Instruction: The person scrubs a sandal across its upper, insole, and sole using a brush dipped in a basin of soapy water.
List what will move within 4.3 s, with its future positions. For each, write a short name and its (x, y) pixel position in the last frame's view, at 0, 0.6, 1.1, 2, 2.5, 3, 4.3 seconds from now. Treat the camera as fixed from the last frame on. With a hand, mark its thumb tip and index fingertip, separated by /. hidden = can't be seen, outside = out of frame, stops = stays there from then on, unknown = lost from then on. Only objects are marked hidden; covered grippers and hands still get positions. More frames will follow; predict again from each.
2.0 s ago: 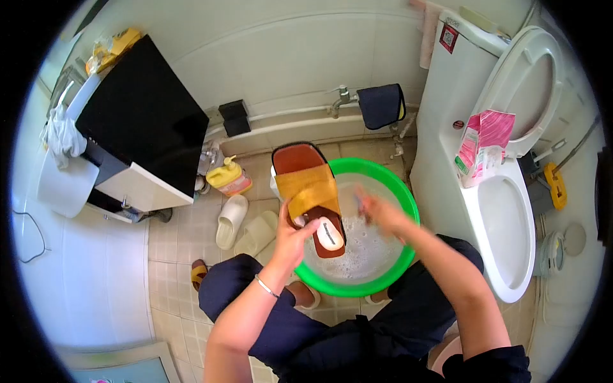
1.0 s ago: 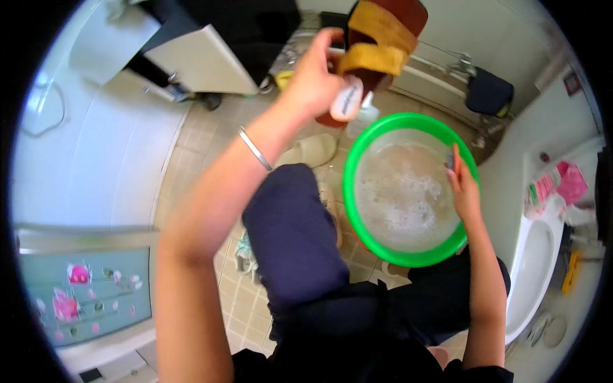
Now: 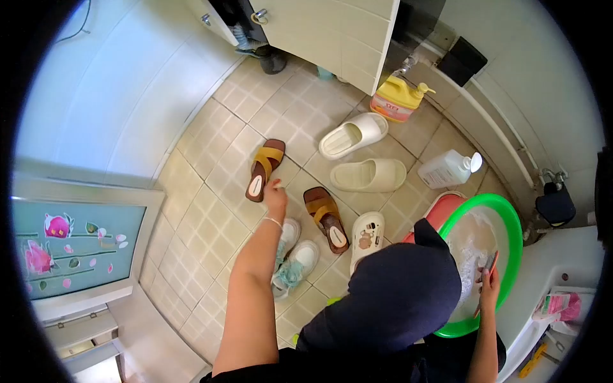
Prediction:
brown sandal with yellow straps: (265, 169) (296, 152) (573, 292) (474, 268) (473, 266) (474, 271) (473, 263)
orange scrub brush: (488, 276) (500, 269) (567, 279) (473, 273) (486, 297) (493, 290) (483, 301)
left hand: (280, 189)/(278, 181) (295, 152)/(296, 150) (583, 264)/(585, 243) (465, 272)/(456, 269) (464, 268)/(456, 265) (468, 271)/(462, 270) (461, 266)/(458, 266)
right hand: (485, 271)/(488, 261) (495, 268)/(507, 249) (582, 275)/(578, 243) (473, 270)/(479, 258) (482, 297)/(488, 281) (490, 289)/(493, 273) (478, 300)/(485, 284)

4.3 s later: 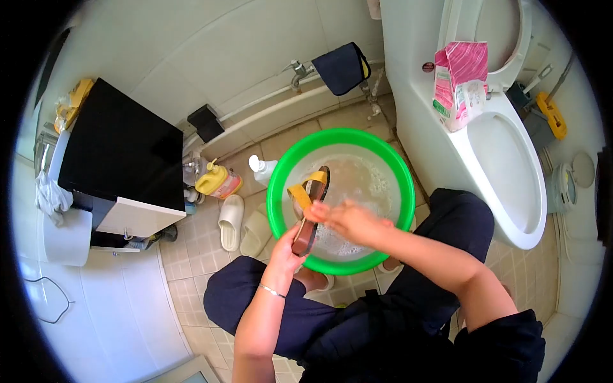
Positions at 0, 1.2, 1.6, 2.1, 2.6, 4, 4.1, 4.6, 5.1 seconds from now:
brown sandal with yellow straps: (310, 208) (308, 214) (308, 213) (311, 213) (307, 202) (300, 204) (300, 202) (306, 194) (309, 205)
orange scrub brush: (337, 217) (340, 186) (335, 210) (346, 178) (327, 224) (363, 190) (346, 193) (322, 224) (347, 168)
left hand: (296, 224)/(304, 224) (296, 224)/(302, 225) (295, 225)/(302, 226) (296, 223)/(303, 226) (292, 220)/(300, 221) (286, 225)/(297, 224) (287, 222)/(298, 220) (295, 210)/(302, 209) (303, 220)/(296, 214)
right hand: (330, 224)/(312, 213) (334, 187)/(329, 172) (332, 193)/(328, 184) (340, 179)/(334, 166) (322, 230)/(314, 210) (367, 183)/(368, 171) (345, 195)/(340, 190) (320, 234)/(308, 219) (344, 175)/(337, 159)

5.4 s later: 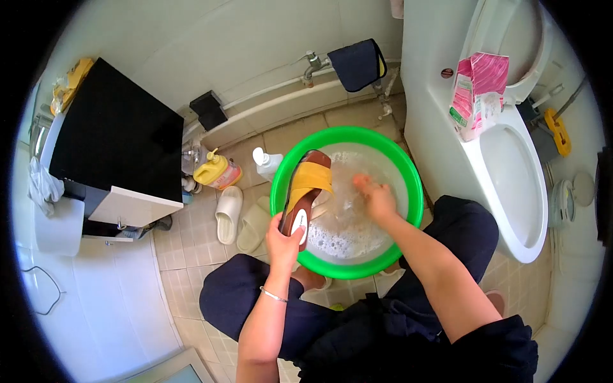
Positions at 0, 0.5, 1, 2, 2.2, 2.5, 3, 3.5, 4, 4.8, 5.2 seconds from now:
brown sandal with yellow straps: (306, 196) (320, 205) (323, 213) (316, 210) (319, 212) (324, 213) (325, 214) (323, 213) (317, 217) (322, 212) (322, 213)
orange scrub brush: (367, 189) (350, 180) (345, 198) (362, 190) (346, 189) (349, 191) (347, 195) (375, 180) (337, 207) (364, 191) (346, 194)
left hand: (304, 227)/(286, 214) (303, 227)/(292, 211) (312, 229)/(302, 215) (298, 236)/(287, 220) (302, 235)/(294, 220) (310, 234)/(302, 219) (310, 236)/(301, 221) (305, 237)/(296, 222) (306, 234)/(296, 215) (304, 233)/(289, 212) (305, 236)/(297, 219)
right hand: (367, 199)/(358, 185) (345, 184)/(338, 168) (332, 210)/(319, 199) (362, 181)/(364, 173) (341, 186)/(336, 175) (342, 190)/(336, 178) (338, 197)/(330, 184) (370, 182)/(368, 169) (323, 215)/(311, 204) (358, 197)/(353, 188) (338, 198)/(333, 184)

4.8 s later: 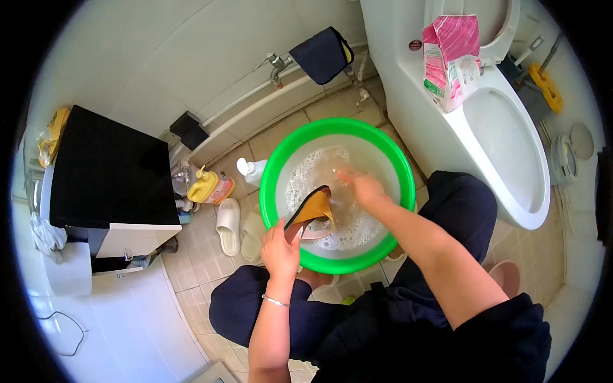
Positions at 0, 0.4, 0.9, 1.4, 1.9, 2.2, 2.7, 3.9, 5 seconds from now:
brown sandal with yellow straps: (309, 212) (310, 213) (310, 211) (306, 212) (309, 211) (312, 209) (319, 203) (317, 204) (312, 211)
orange scrub brush: (352, 182) (333, 189) (362, 174) (330, 203) (333, 192) (340, 191) (355, 166) (322, 163) (325, 173)
left hand: (296, 235)/(276, 217) (297, 238)/(287, 222) (300, 234)/(283, 216) (298, 228)/(265, 198) (305, 227)/(275, 200) (301, 230)/(279, 206) (305, 224)/(294, 206) (305, 188)/(298, 182) (297, 198)/(286, 190)
right hand: (348, 189)/(342, 181) (325, 194)/(317, 181) (355, 173)/(356, 160) (310, 206)/(302, 201) (323, 194)/(315, 186) (333, 192)/(326, 182) (334, 163)/(339, 158) (318, 172)/(306, 160) (321, 179)/(316, 167)

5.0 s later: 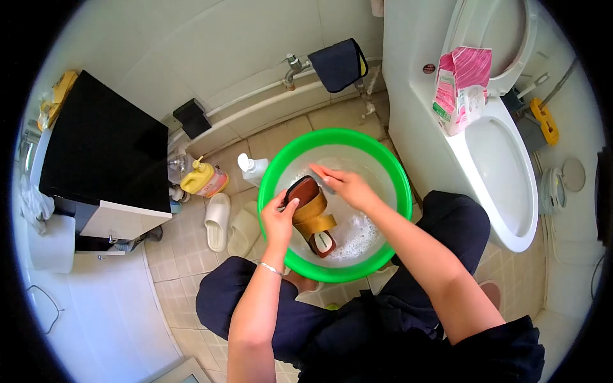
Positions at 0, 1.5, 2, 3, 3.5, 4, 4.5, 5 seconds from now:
brown sandal with yellow straps: (311, 214) (310, 223) (318, 238) (314, 206) (315, 216) (320, 221) (305, 211) (304, 212)
orange scrub brush: (329, 179) (342, 188) (345, 191) (366, 183) (324, 171) (331, 172) (359, 178) (306, 188)
left hand: (298, 200)/(288, 191) (309, 221)/(308, 204) (319, 236)/(317, 203) (312, 196)/(302, 184) (319, 201)/(311, 189) (328, 203)/(320, 188) (294, 210)/(283, 192) (286, 208)/(275, 186)
right hand: (326, 184)/(321, 172) (338, 187)/(336, 177) (336, 194)/(323, 184) (363, 184)/(363, 167) (309, 186)/(298, 181) (318, 190)/(303, 186) (354, 182)/(355, 168) (303, 195)/(296, 179)

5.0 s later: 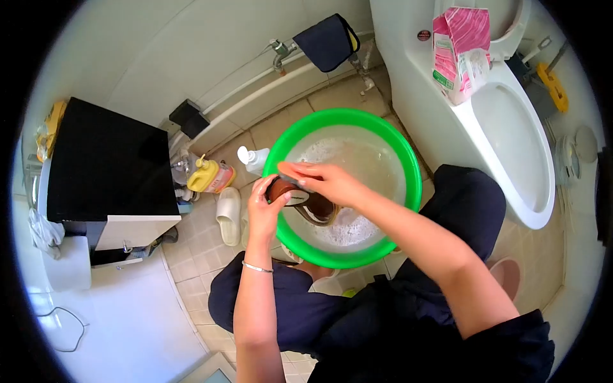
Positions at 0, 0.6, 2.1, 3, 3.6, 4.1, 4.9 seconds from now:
orange scrub brush: (305, 176) (368, 172) (360, 171) (329, 170) (327, 169) (334, 181) (334, 171)
left hand: (288, 198)/(274, 176) (296, 196)/(281, 178) (310, 230)/(287, 204) (309, 228)/(286, 212) (311, 228)/(288, 212) (312, 228)/(290, 214) (296, 242)/(279, 222)
right hand: (301, 183)/(294, 167) (361, 169)/(361, 157) (359, 176)/(357, 163) (321, 170)/(317, 160) (321, 166)/(313, 161) (328, 188)/(321, 177) (325, 172)/(321, 166)

